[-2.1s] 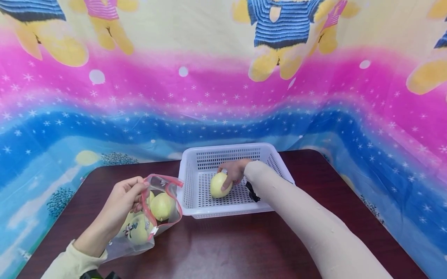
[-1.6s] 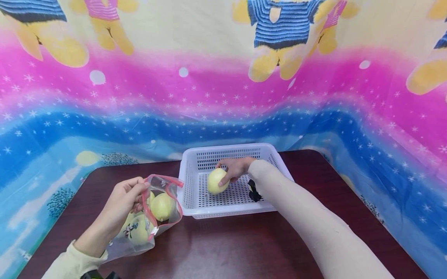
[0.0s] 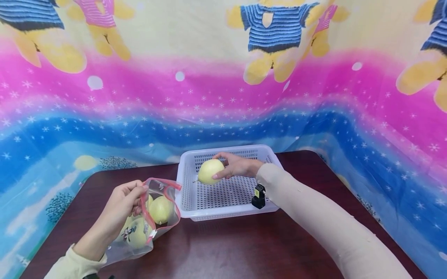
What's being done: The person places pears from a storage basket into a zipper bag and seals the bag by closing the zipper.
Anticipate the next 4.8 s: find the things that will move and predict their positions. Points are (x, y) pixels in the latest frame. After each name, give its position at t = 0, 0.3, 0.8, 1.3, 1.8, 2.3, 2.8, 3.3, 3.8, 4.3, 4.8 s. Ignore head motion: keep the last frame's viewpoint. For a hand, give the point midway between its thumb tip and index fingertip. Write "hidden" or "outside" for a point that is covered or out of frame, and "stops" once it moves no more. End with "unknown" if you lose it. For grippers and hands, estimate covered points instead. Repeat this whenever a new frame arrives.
yellow pear: (211, 171) (211, 171) (207, 171) (203, 175) (196, 179) (192, 185) (187, 191) (180, 196) (173, 200) (166, 204) (161, 207)
right hand: (214, 170) (214, 169) (211, 169) (207, 173) (202, 177) (197, 183) (193, 189) (186, 194) (178, 198) (168, 202) (162, 207)

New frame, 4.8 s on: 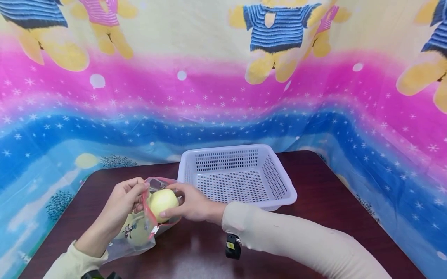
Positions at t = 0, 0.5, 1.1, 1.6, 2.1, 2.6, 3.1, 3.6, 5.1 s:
right hand: (163, 205) (158, 208) (156, 208) (163, 204) (171, 208) (169, 224) (155, 249) (156, 250) (158, 234)

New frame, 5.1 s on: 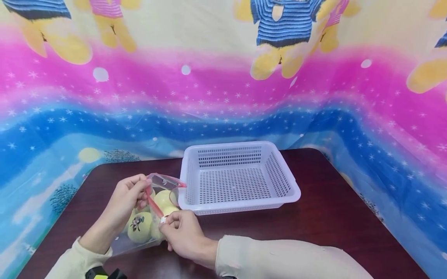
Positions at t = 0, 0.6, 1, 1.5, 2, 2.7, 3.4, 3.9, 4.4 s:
clear printed zipper bag with red seal: (147, 217) (140, 215) (139, 219) (135, 228) (135, 229) (131, 230) stops
left hand: (151, 187) (137, 180) (134, 175) (146, 164) (179, 184) (155, 181) (152, 184) (148, 187) (148, 187)
right hand: (161, 231) (157, 215) (149, 223) (142, 250) (145, 253) (149, 240) (158, 231) (166, 225) (169, 230)

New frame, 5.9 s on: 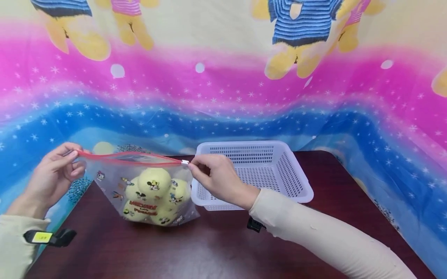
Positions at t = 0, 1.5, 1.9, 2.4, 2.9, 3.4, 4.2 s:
left hand: (81, 153) (90, 160) (97, 159) (92, 153) (103, 146) (131, 146) (163, 156)
right hand: (191, 172) (202, 163) (202, 168) stops

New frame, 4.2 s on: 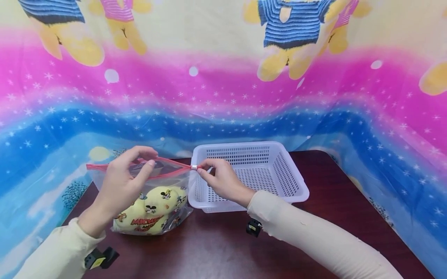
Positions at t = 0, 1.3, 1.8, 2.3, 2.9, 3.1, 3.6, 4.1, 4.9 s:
left hand: (157, 159) (194, 164) (199, 167) (197, 169) (196, 172) (195, 174) (194, 175) (191, 176) (186, 177)

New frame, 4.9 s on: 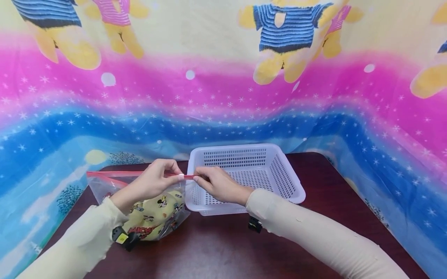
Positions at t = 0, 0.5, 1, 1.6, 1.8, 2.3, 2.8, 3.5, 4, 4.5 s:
left hand: (183, 179) (181, 179) (178, 180) (175, 180) (174, 180) (171, 180) (169, 179) (166, 179) (162, 179) (156, 178)

